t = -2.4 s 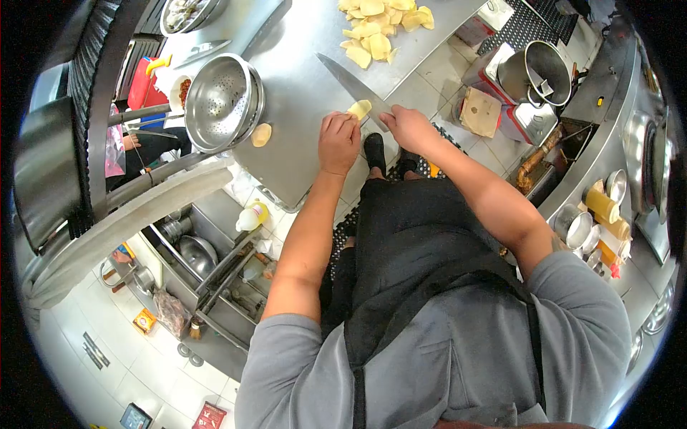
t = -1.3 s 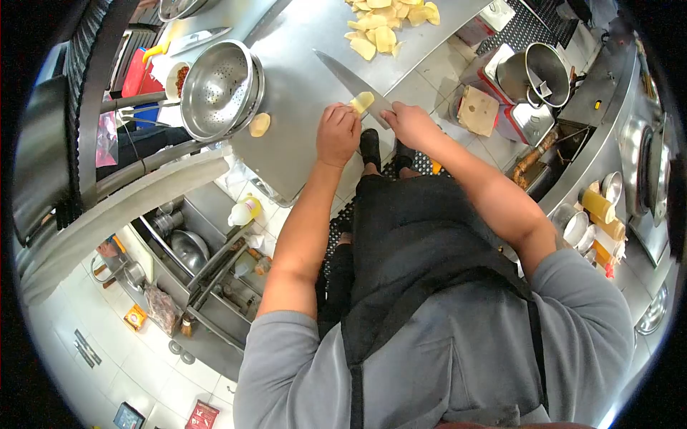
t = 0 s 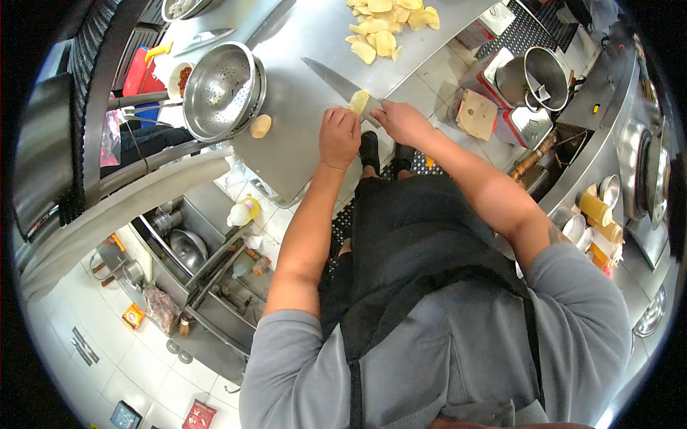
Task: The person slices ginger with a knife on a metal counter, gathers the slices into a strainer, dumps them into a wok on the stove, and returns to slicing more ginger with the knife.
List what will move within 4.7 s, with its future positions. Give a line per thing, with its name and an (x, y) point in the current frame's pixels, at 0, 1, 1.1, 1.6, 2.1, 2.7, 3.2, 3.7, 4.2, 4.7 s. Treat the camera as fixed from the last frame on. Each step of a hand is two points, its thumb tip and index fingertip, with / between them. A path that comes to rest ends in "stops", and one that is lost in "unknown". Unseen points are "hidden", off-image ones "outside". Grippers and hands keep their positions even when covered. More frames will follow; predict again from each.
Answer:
large knife with orange handle: (352, 90) (377, 79) (378, 78) (374, 76) (371, 46) (436, 26) (393, 89) (386, 89) stops
peeled yellow ginger chunk: (359, 102) hidden hidden hidden (350, 73) (360, 75) (369, 97) (368, 96) (360, 92) (349, 97)
left hand: (358, 120)/(356, 118) (364, 72)/(367, 74) (364, 69)/(366, 72) (363, 66)/(370, 66) (339, 57)/(339, 60) (356, 79)/(347, 65) (370, 118)/(365, 96) (369, 110)/(364, 96) (355, 98)/(356, 92) (340, 98)/(339, 94)
right hand: (374, 114)/(387, 117) (396, 89)/(397, 86) (395, 89)/(398, 87) (389, 91)/(391, 90) (395, 68)/(401, 70) (450, 50)/(451, 59) (410, 109)/(418, 113) stops

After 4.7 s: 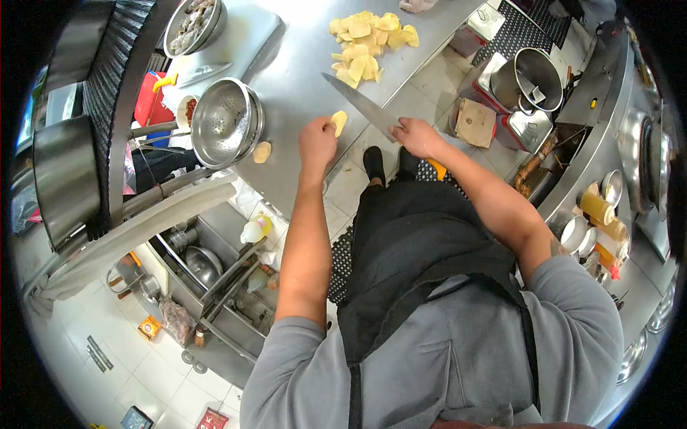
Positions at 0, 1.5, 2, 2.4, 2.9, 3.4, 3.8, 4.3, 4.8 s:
large knife with orange handle: (372, 113) (379, 124) (379, 101) (464, 105) (474, 98) (381, 5) (393, 9) (396, 7) (409, 16)
small round tan ginger piece: (262, 152) (263, 150) (286, 134) (282, 135) (282, 135) (282, 135) (282, 135) hidden hidden
left hand: (330, 123)/(329, 119) (270, 143)/(251, 155) (299, 133)/(272, 126) (369, 108)/(328, 82) (384, 65)/(342, 29) (360, 52)/(336, 31) (369, 56)/(341, 32) (371, 55)/(347, 34) (366, 50)/(344, 35)
right hand: (391, 129)/(402, 132) (400, 141)/(409, 137) (402, 123)/(407, 118) (477, 141)/(482, 141) (484, 136)/(489, 136) (400, 20)/(406, 10) (412, 25)/(418, 13) (419, 28)/(436, 18) (502, 221)/(514, 217)

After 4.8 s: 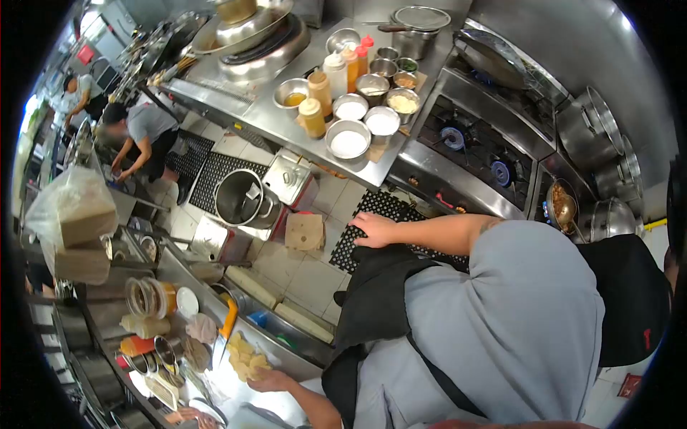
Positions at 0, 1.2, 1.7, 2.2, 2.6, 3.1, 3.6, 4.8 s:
mesh strainer with long wire handle: (421, 18) (424, 12) (367, 52) (257, 239) (309, 242) (305, 244) (308, 246) (292, 308)
left hand: (255, 369)/(247, 378) (256, 367)/(254, 372) (297, 199)/(312, 195) (282, 348)/(290, 350) (307, 343)/(310, 345) (309, 345)/(315, 346) (315, 340)/(322, 343) (368, 384)/(373, 384)
right hand: (355, 243)/(350, 226) outside (303, 250)/(291, 233) (380, 233)/(375, 230) (441, 207)/(443, 203) (443, 209)/(444, 205) (442, 208)/(443, 205) (338, 242)/(334, 239)

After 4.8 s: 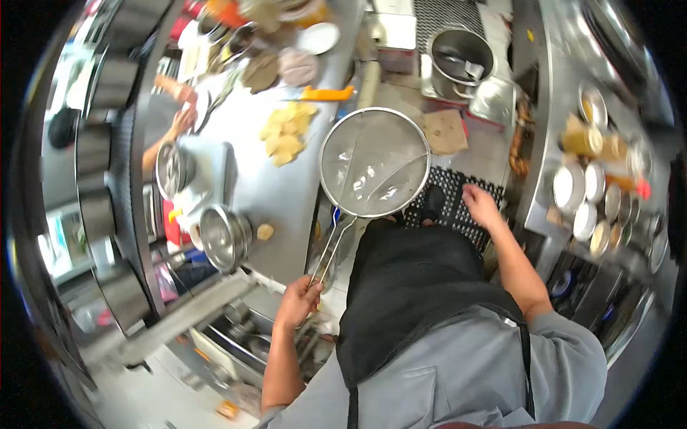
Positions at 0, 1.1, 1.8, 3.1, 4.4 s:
pile of ginger slices: (286, 131) (274, 136) (262, 201) (285, 260) (308, 251)
mesh strainer with long wire handle: (375, 163) (246, 211) (260, 200) (280, 265) (302, 253)
left hand: (320, 285)/(321, 288) (325, 300)/(334, 299) (345, 265)/(355, 262) (374, 282)/(382, 278) (404, 323)/(414, 319)
right hand: (464, 196)/(465, 187) (277, 146)/(267, 138) (257, 196)/(240, 187) (250, 130)/(243, 129) (278, 158)/(264, 134)

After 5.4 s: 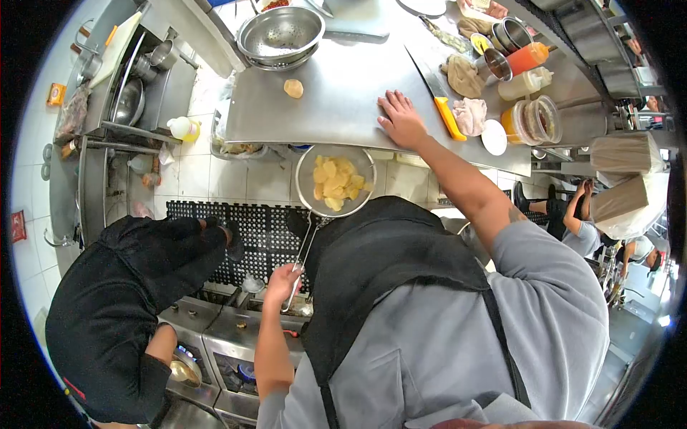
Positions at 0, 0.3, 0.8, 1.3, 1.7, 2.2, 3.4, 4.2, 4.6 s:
pile of ginger slices: (337, 181) (348, 176) (319, 193) (260, 280) (291, 369) outside outside outside outside
mesh strainer with long wire handle: (336, 179) (354, 175) (317, 191) (257, 280) (287, 371) outside outside outside outside
left hand: (300, 270)/(302, 275) (310, 256)/(312, 262) (297, 288)/(301, 291) (326, 362)/(332, 360) (393, 400)/(397, 395) outside (301, 322)/(298, 321) outside outside
right hand: (380, 121)/(382, 100) (354, 173)/(348, 149) (343, 139)/(336, 126) (288, 244)/(284, 240) (264, 334)/(260, 333) (233, 295)/(230, 291) (298, 218)/(299, 214) (287, 204)/(292, 199) (254, 253)/(257, 246)

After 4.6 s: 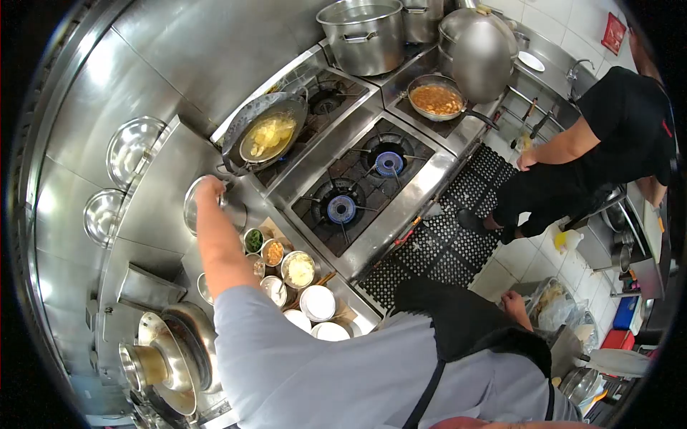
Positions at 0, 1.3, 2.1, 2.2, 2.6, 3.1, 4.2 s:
mesh strainer with long wire handle: (268, 138) (231, 131) (229, 142) (221, 148) (199, 188) (204, 200) hidden
left hand: (224, 188)/(219, 191) (185, 142)/(185, 145) (200, 211)/(192, 216) (196, 222)/(191, 231) (189, 263)/(185, 272) (210, 256)/(208, 269) (460, 229)/(462, 219)
right hand: (504, 296)/(503, 299) (501, 308)/(502, 307) (504, 305)/(503, 302) (502, 298)/(502, 295) (497, 302)/(498, 301) (487, 300)/(487, 299) (504, 331)/(500, 332)

